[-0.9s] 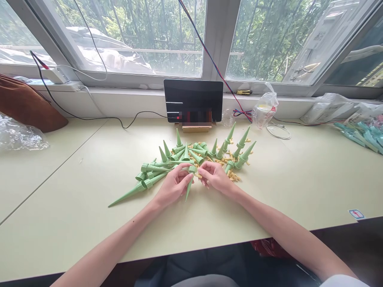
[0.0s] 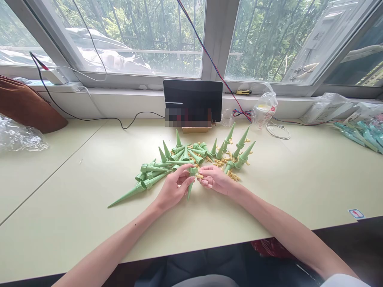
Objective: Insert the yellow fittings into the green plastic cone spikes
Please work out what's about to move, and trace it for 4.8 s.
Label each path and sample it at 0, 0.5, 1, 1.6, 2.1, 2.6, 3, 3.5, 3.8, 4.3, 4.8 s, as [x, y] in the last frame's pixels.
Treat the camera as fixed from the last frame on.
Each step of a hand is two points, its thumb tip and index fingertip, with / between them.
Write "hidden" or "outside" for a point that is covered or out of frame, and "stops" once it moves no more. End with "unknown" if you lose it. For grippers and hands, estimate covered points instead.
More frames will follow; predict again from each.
green plastic cone spike: [191, 179] [189, 176] [188, 175] [189, 176] [190, 175] [191, 175] [191, 175] [188, 170] [186, 174] [192, 173] [191, 175]
yellow valve fitting: [200, 176] [196, 171] [195, 170] [196, 171] [195, 170] [196, 169] [196, 170] [197, 172] [196, 175] [198, 169] [198, 170]
left hand: [194, 178]/[196, 168] [192, 169]/[191, 164] [191, 168]/[192, 165] [193, 171]/[191, 165] [191, 174]/[190, 165] [192, 174]/[189, 169] [192, 172]/[190, 164] [183, 162]/[181, 183] [187, 166]/[189, 182] [189, 167]/[188, 172] [193, 172]/[190, 163]
right hand: [197, 173]/[202, 176] [197, 168]/[196, 170] [196, 172]/[198, 175] [195, 174]/[200, 178] [196, 173]/[200, 179] [195, 172]/[197, 179] [195, 172]/[200, 179] [196, 174]/[199, 181] [196, 176]/[199, 184] [196, 171]/[200, 179] [196, 171]/[198, 179]

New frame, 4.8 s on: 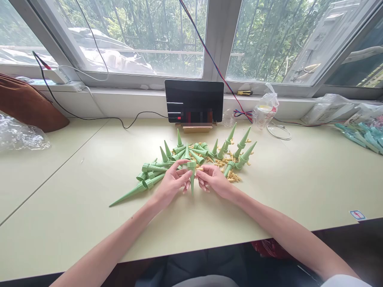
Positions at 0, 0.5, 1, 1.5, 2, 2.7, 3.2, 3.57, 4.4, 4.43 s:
left hand: [194, 171]/[191, 163] [194, 173]/[191, 167] [194, 172]/[192, 170] [195, 175]/[192, 175] [194, 175]/[191, 174] [195, 175]/[191, 174] stops

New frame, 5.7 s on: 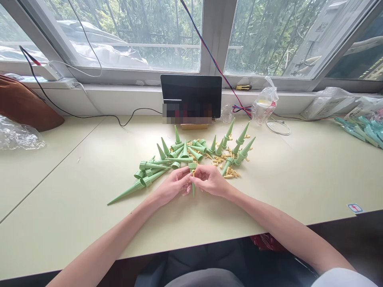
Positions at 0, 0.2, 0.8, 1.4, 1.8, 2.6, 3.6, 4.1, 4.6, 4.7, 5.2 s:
left hand: [195, 176]/[194, 181] [194, 175]/[192, 180] [195, 178]/[196, 180] [194, 178]/[194, 182] [194, 177]/[193, 181] [194, 173]/[192, 160] [188, 167]/[185, 175] [188, 169]/[188, 172] [188, 169]/[188, 172] [188, 169]/[188, 172] [187, 168]/[187, 166]
right hand: [190, 179]/[198, 182] [190, 180]/[199, 181] [191, 180]/[198, 181] [188, 183]/[197, 183] [188, 184]/[197, 182] [206, 160]/[215, 169] [200, 162]/[209, 171] [199, 169]/[198, 170] [201, 166]/[201, 167] stops

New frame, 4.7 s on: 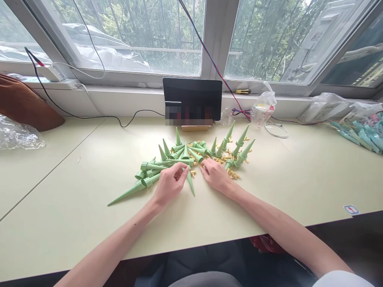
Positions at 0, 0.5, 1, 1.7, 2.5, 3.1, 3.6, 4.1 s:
left hand: [188, 170]/[188, 173] [187, 170]/[187, 167] [189, 171]/[188, 168] [190, 173]/[189, 170] [192, 170]/[187, 172] [191, 167]/[187, 164] stops

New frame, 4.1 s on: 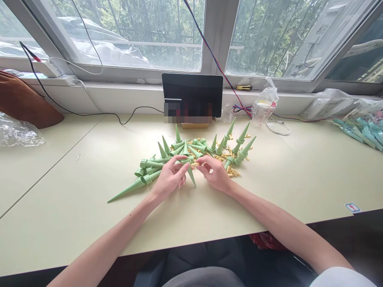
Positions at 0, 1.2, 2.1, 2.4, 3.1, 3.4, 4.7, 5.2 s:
left hand: [192, 164]/[189, 160] [194, 170]/[191, 158] [193, 170]/[191, 158] [194, 171]/[191, 158] [195, 171]/[192, 159] [196, 171]/[192, 159] [197, 173]/[193, 160] [197, 174]/[194, 162]
right hand: [197, 166]/[196, 164] [197, 168]/[195, 166] [195, 168]/[194, 167] [195, 169]/[195, 167] [195, 168]/[195, 169] [196, 168]/[195, 167] [195, 169]/[198, 174] [196, 167]/[202, 177]

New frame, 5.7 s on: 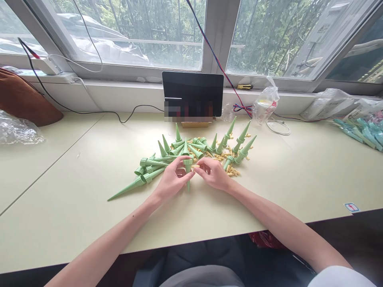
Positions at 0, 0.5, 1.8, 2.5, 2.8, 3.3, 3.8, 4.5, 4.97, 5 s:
right hand: [195, 169]/[198, 171] [196, 165]/[200, 174] [196, 167]/[199, 174] [195, 168]/[199, 174] [197, 167]/[203, 177] [194, 170]/[198, 175] [196, 167]/[205, 179] stops

